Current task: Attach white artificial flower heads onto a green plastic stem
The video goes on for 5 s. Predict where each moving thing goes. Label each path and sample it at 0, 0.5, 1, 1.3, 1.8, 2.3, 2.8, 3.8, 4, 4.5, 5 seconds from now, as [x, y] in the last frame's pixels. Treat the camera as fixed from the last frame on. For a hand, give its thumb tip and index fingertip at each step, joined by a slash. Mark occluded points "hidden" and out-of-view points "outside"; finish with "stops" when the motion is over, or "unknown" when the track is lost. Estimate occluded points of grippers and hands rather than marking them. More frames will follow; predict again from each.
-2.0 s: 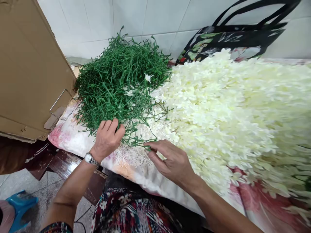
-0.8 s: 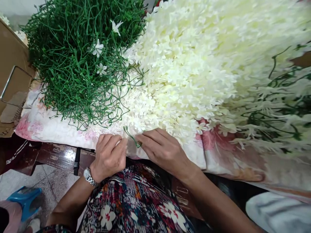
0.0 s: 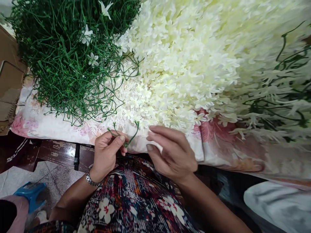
green plastic branched stem: [125, 142] [129, 139] [121, 144] [119, 145] [104, 139] [107, 137] [121, 142] [128, 128] [122, 123] [121, 123] [123, 127]
left hand: [124, 136]/[126, 140] [131, 143]/[134, 138] [132, 145]/[133, 145] [127, 144]/[128, 144] [111, 138]/[109, 138] [117, 135]/[119, 134] [132, 139]/[132, 139] [138, 122]/[140, 119] [137, 123]/[139, 120] [139, 122]/[139, 123] [140, 126]/[142, 126]
right hand: [150, 145]/[150, 134] [134, 146]/[136, 150] [130, 150]/[131, 156] [127, 151]/[128, 156] [136, 130]/[132, 128] [136, 130]/[133, 129] [138, 143]/[135, 132] [152, 135]/[148, 131] [154, 134]/[150, 129] [152, 136]/[149, 130] [151, 138]/[145, 133]

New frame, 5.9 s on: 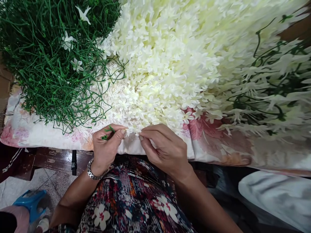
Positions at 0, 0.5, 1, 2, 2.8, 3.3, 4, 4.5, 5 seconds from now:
green plastic branched stem: [108, 133] [102, 138] [112, 149] [112, 146] [116, 150] [118, 156] [120, 155] stops
white artificial flower head: [129, 132] [126, 138] [132, 142] [130, 147] [143, 143] [140, 148] [135, 147] [133, 145] [133, 144]
left hand: [125, 130]/[125, 130] [122, 136]/[124, 133] [128, 145]/[132, 140] [130, 149]/[129, 151] [128, 149]/[133, 149] [129, 154]/[136, 152] [129, 152]/[135, 156] [130, 151]/[135, 155] [129, 151]/[132, 155]
right hand: [143, 140]/[138, 137] [136, 144]/[131, 140] [136, 145]/[133, 144] [131, 153]/[126, 143] [144, 148]/[141, 145] [145, 153]/[139, 151] [141, 151]/[136, 151] [138, 149]/[136, 150] [137, 148]/[137, 150]

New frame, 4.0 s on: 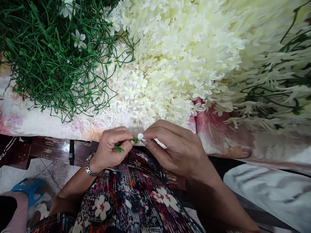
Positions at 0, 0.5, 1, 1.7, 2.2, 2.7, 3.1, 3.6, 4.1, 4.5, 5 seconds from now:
green plastic branched stem: [124, 145] [125, 145] [126, 146] [124, 144] [126, 147] [127, 147] [129, 149] [129, 148] [123, 145] [122, 145] [116, 141]
white artificial flower head: [141, 137] [139, 135] [139, 134] [138, 137] [141, 140] [143, 140] [141, 140] [139, 138] [139, 139] [139, 149] [133, 155]
left hand: [134, 142]/[140, 146] [135, 141]/[141, 145] [133, 142]/[136, 146] [133, 141]/[138, 144] [134, 143]/[142, 144] [133, 141]/[143, 142] [134, 142]/[139, 146] [131, 141]/[136, 145] [133, 139]/[140, 138] [134, 141]/[141, 142] [132, 141]/[134, 143]
right hand: [147, 141]/[143, 141] [144, 139]/[141, 140] [143, 138]/[142, 141] [144, 142]/[137, 133] [148, 144]/[145, 140] [148, 143]/[148, 145] [149, 144]/[144, 142] [143, 141]/[140, 141] [143, 144]/[139, 143] [165, 135]/[162, 131] [160, 131]/[158, 132]

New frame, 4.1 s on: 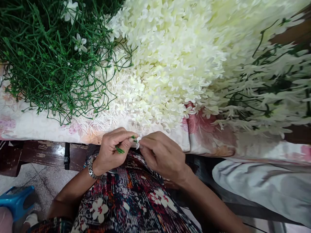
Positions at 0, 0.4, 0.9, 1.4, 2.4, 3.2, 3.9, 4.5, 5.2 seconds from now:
green plastic branched stem: [124, 147] [123, 147] [117, 143] [117, 149] [95, 140] [125, 154] [121, 155] [119, 152] [116, 148]
white artificial flower head: [138, 141] [139, 151] [134, 156] [138, 155] [115, 144] hidden hidden hidden [134, 150]
white artificial flower head: hidden hidden hidden [137, 143] [113, 134] [130, 137] [135, 139] [137, 139] [134, 141]
left hand: [133, 141]/[140, 139] [135, 143]/[141, 144] [133, 143]/[135, 144] [134, 147]/[136, 147] [109, 137]/[110, 137] [123, 140]/[127, 138] [128, 143]/[134, 141] [129, 142]/[136, 140] [131, 142]/[134, 139]
right hand: [142, 146]/[138, 144] [163, 136]/[160, 133] [158, 132]/[156, 133] [140, 143]/[139, 144] [127, 126]/[126, 129] [143, 135]/[138, 138] [144, 138]/[140, 140] [145, 139]/[136, 131] [140, 142]/[136, 137]

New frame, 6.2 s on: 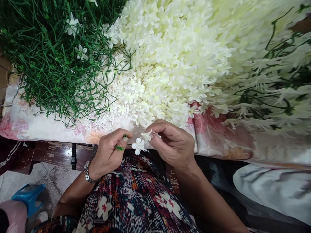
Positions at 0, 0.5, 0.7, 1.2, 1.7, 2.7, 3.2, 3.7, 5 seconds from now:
green plastic branched stem: [121, 145] [123, 153] [126, 154] [130, 153] [128, 148] [119, 143] [130, 145] [134, 149] [126, 143]
white artificial flower head: [138, 146] [140, 156] [137, 155] [137, 149] [139, 151] [134, 154] [143, 145] [147, 149] [143, 151]
white artificial flower head: [147, 135] [142, 143] [140, 143] [140, 141] [141, 139] [135, 135] [144, 139] [148, 138] [142, 141]
left hand: [128, 139]/[133, 139] [133, 147]/[140, 145] [133, 145]/[136, 145] [131, 142]/[131, 149] [136, 143]/[138, 141] [132, 140]/[135, 139] [129, 141]/[142, 130] [136, 141]/[146, 130] [132, 140]/[137, 143]
right hand: [150, 135]/[149, 137] [148, 143]/[146, 144] [147, 143]/[144, 145] [143, 140]/[141, 141] [144, 140]/[142, 139] [140, 139]/[136, 137] [151, 142]/[145, 137] [154, 140]/[148, 138] [149, 141]/[145, 143]

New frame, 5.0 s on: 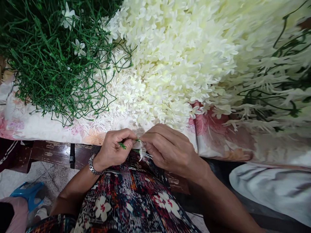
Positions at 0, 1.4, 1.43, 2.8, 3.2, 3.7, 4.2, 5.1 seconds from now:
green plastic branched stem: [125, 144] [124, 143] [124, 144] [125, 148] [125, 147] [120, 142] [117, 142] [109, 147]
white artificial flower head: [142, 153] [142, 155] [142, 155] [142, 159] [141, 159] [137, 163] [139, 156] [130, 158]
white artificial flower head: [141, 142] [139, 141] [140, 141] [140, 143] [139, 143] [138, 144] [141, 141] [131, 141]
left hand: [132, 141]/[136, 145] [131, 140]/[135, 145] [132, 141]/[135, 145] [133, 142]/[137, 144] [132, 142]/[136, 146] [132, 140]/[134, 142] [132, 140]/[134, 141] [129, 143]/[129, 147]
right hand: [149, 142]/[144, 145] [144, 142]/[138, 138] [144, 142]/[139, 138] [145, 144]/[141, 144] [143, 145]/[138, 146] [141, 147]/[139, 140] [147, 145]/[141, 140] [139, 148]/[136, 133]

